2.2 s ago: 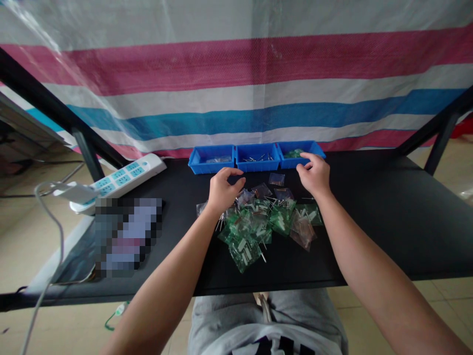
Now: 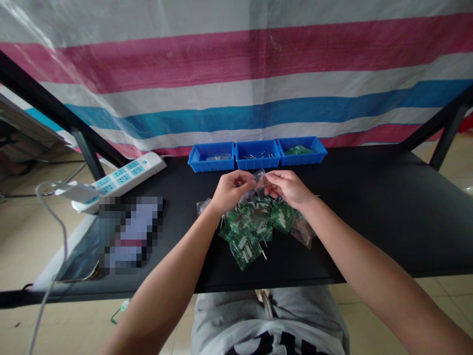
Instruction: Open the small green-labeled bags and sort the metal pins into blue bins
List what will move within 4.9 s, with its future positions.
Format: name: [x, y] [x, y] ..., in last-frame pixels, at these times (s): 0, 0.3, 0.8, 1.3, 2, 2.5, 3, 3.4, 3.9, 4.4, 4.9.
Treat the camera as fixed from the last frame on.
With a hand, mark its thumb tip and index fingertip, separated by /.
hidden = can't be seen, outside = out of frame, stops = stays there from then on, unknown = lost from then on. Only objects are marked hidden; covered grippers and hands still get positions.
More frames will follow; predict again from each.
left hand: [257, 183]/[255, 180] [250, 179]/[252, 183] [254, 182]/[251, 184] [257, 184]/[255, 178] [230, 172]/[211, 149] [240, 179]/[235, 163] [245, 187]/[254, 182] [248, 188]/[254, 184] [256, 186]/[257, 181] [252, 182]/[254, 187] [254, 183]/[251, 167]
right hand: [263, 176]/[260, 182] [266, 172]/[263, 172] [266, 186]/[260, 173] [261, 177]/[265, 185] [264, 182]/[264, 184] [268, 184]/[263, 179] [264, 190]/[260, 180] [266, 190]/[268, 188] [260, 184]/[262, 180] [263, 184]/[264, 185] [265, 176]/[266, 178]

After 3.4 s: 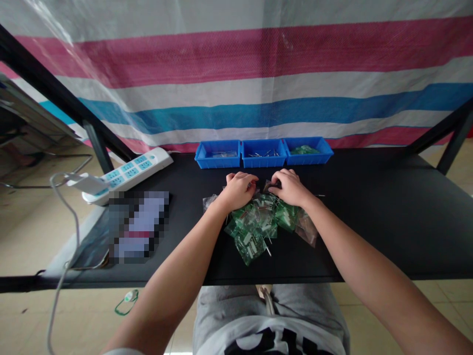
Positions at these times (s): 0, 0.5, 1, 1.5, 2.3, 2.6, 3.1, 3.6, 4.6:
small clear bag of pins: [266, 186] [265, 181] [267, 178] [267, 177] [213, 154] hidden hidden hidden hidden
small clear bag of pins: hidden hidden hidden hidden [252, 191] [252, 191] [252, 191] [252, 189] [267, 178]
left hand: [253, 186]/[259, 182] [262, 184]/[263, 179] [259, 180]/[260, 184] [260, 181]/[258, 164] [234, 168]/[224, 149] [236, 169]/[231, 156] [244, 177]/[251, 172] [254, 198]/[253, 184] [262, 175]/[262, 176]
right hand: [271, 188]/[272, 186] [266, 182]/[268, 178] [270, 182]/[270, 183] [272, 174]/[273, 176] [271, 173]/[271, 178] [272, 175]/[272, 180] [273, 184]/[270, 184] [274, 183]/[274, 186] [269, 178]/[271, 185]

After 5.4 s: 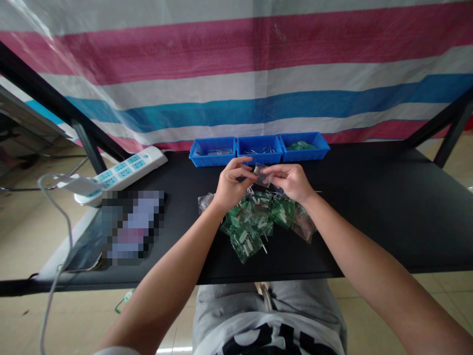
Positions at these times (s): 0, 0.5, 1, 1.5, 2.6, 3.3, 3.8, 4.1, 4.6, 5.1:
small clear bag of pins: [260, 177] [259, 174] [236, 143] hidden hidden hidden hidden hidden hidden hidden
small clear bag of pins: hidden hidden hidden [244, 189] [244, 190] [256, 178] [260, 180] [265, 179] [261, 176] [261, 178]
left hand: [255, 177]/[256, 180] [257, 177]/[252, 163] [242, 170]/[237, 147] [223, 165]/[218, 150] [247, 189]/[243, 189] [258, 174]/[249, 178] [256, 170]/[256, 178] [258, 174]/[256, 171] [262, 184]/[261, 176] [259, 181]/[257, 181]
right hand: [265, 180]/[261, 174] [262, 175]/[262, 174] [269, 165]/[270, 166] [265, 174]/[264, 173] [266, 179]/[264, 179] [259, 180]/[259, 182] [264, 178]/[263, 179] [271, 172]/[270, 177] [265, 179]/[265, 171] [265, 177]/[266, 177]

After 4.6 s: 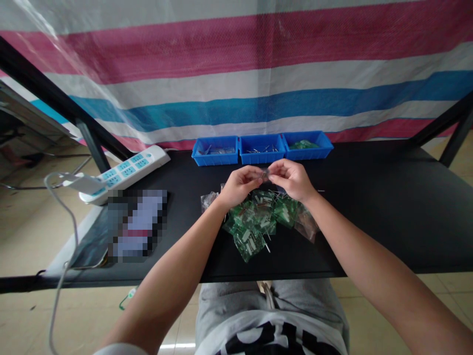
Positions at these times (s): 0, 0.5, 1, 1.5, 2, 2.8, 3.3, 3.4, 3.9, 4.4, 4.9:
small clear bag of pins: [265, 175] [265, 177] [267, 172] [220, 144] hidden hidden hidden hidden hidden hidden hidden
left hand: [265, 182]/[264, 175] [262, 180]/[260, 180] [261, 183]/[267, 176] [232, 165]/[222, 146] [229, 167]/[212, 150] [251, 182]/[253, 177] [249, 183]/[255, 181] [251, 184]/[254, 182] [256, 188]/[253, 188] [261, 173]/[256, 176] [260, 167]/[260, 174]
right hand: [268, 178]/[268, 170] [268, 176]/[269, 176] [270, 169]/[269, 161] [271, 165]/[271, 162] [267, 171]/[267, 170] [283, 176]/[275, 175] [273, 186]/[271, 182] [269, 188]/[268, 186] [266, 187]/[266, 187] [261, 182]/[258, 187] [262, 179]/[266, 182]

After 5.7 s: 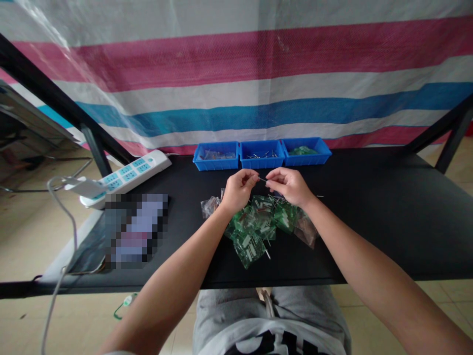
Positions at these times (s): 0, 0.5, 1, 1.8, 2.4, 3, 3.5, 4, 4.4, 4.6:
thin metal pin: [262, 179] [272, 165] hidden hidden hidden hidden hidden hidden hidden hidden
pile of green and clear bags with pins: [260, 221] [260, 221] [260, 221] [260, 221] [261, 214] [262, 195] stops
left hand: [257, 177]/[257, 178] [252, 173]/[249, 170] [253, 178]/[254, 175] [227, 225]/[220, 181] [250, 245]/[245, 189] [261, 212]/[252, 172] [245, 167]/[241, 172] [251, 179]/[249, 180] stops
right hand: [264, 184]/[267, 181] [277, 170]/[278, 168] [277, 171]/[279, 154] [311, 215]/[301, 180] [276, 233]/[270, 186] [265, 200]/[266, 172] [283, 175]/[280, 174] [272, 181]/[273, 173] [270, 187]/[271, 179] [271, 187]/[270, 181]

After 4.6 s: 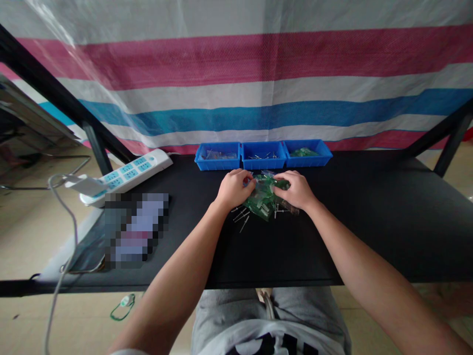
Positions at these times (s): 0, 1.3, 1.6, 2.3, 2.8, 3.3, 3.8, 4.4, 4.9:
left hand: [254, 181]/[253, 183] [272, 184]/[273, 181] [265, 182]/[265, 181] [264, 179]/[264, 184] [265, 181]/[264, 182] [266, 182]/[266, 182] [267, 183]/[268, 181] [268, 183]/[267, 183] [280, 186]/[275, 185]
right hand: [273, 188]/[271, 182] [273, 177]/[273, 181] [271, 178]/[272, 184] [274, 174]/[275, 181] [272, 177]/[274, 185] [272, 180]/[274, 184] [274, 185]/[275, 185] [294, 182]/[292, 177] [304, 188]/[295, 179]

